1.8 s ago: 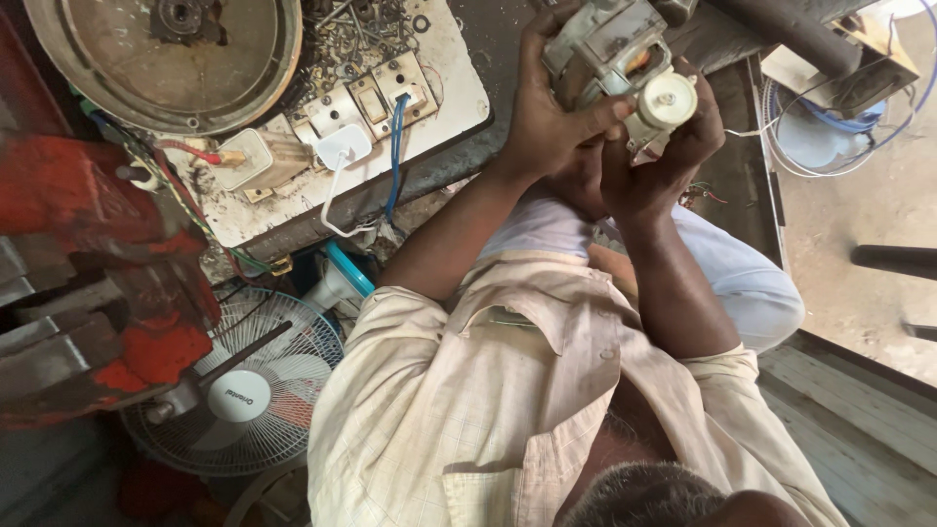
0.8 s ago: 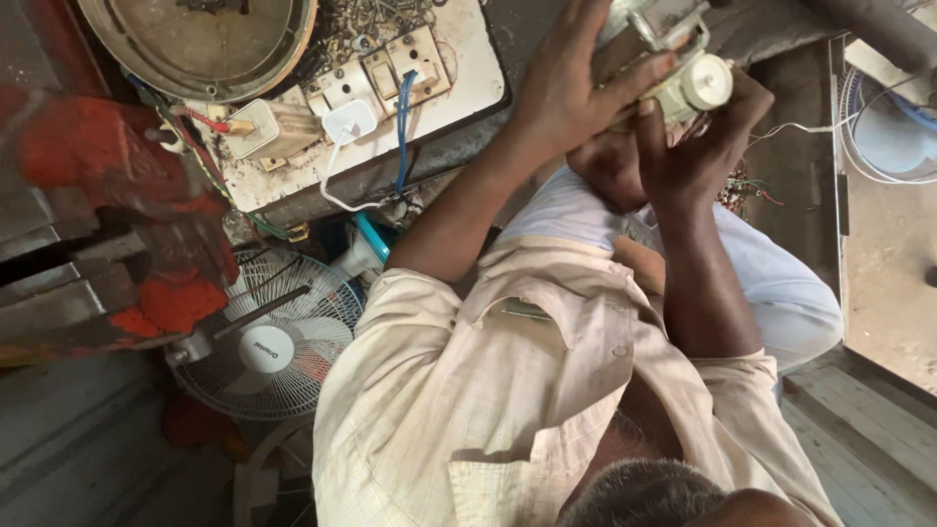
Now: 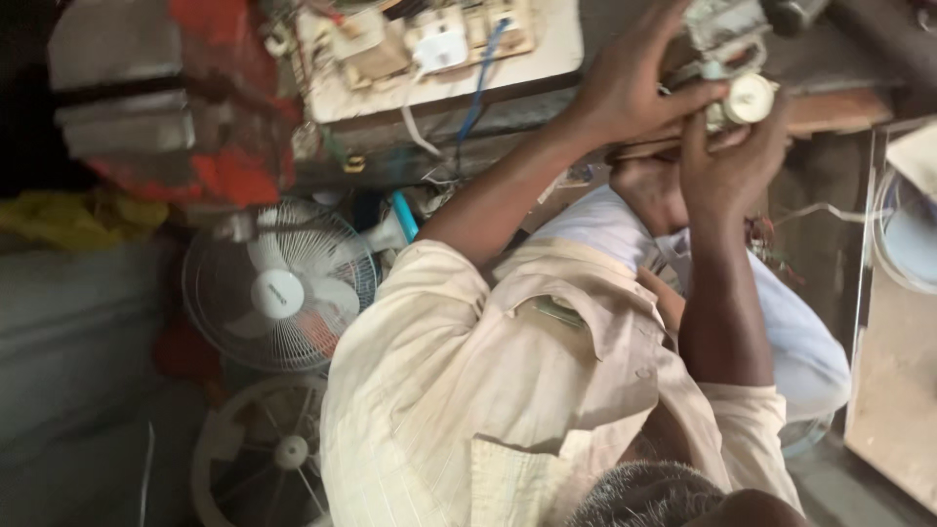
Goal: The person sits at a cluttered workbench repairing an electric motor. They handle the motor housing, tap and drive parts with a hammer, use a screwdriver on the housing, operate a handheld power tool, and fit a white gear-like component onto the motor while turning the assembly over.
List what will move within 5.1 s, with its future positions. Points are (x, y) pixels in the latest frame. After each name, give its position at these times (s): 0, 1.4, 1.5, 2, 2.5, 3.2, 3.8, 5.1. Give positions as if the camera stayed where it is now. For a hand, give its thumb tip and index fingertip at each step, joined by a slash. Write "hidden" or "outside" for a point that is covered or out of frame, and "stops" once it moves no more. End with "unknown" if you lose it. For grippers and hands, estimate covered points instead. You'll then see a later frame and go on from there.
metal electric motor with white plastic gearbox: (722, 44) hidden hidden hidden (757, 29) (728, 32) (741, 47) (743, 37)
right hand: (703, 121)/(768, 88) (603, 277)/(655, 221) (605, 277)/(650, 220) (611, 262)/(627, 216) (553, 80)/(533, 36) outside outside (614, 136)/(639, 123)

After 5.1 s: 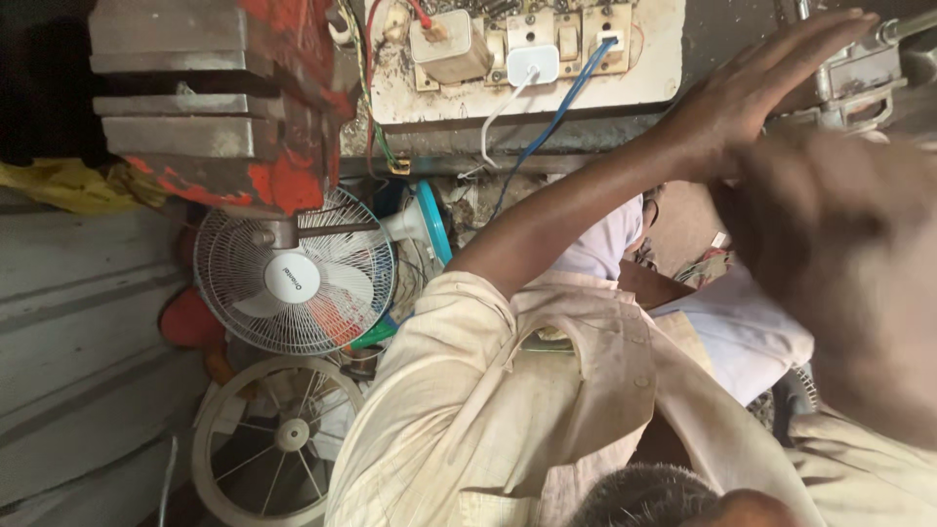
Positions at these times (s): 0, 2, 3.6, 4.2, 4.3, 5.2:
metal electric motor with white plastic gearbox: (857, 79) (820, 94) (792, 86) (790, 100) stops
left hand: (808, 157)/(845, 28) (778, 148)/(809, 20) (797, 116)/(812, 23) (801, 106)/(795, 48) (801, 106)/(792, 50) (788, 122)/(779, 57)

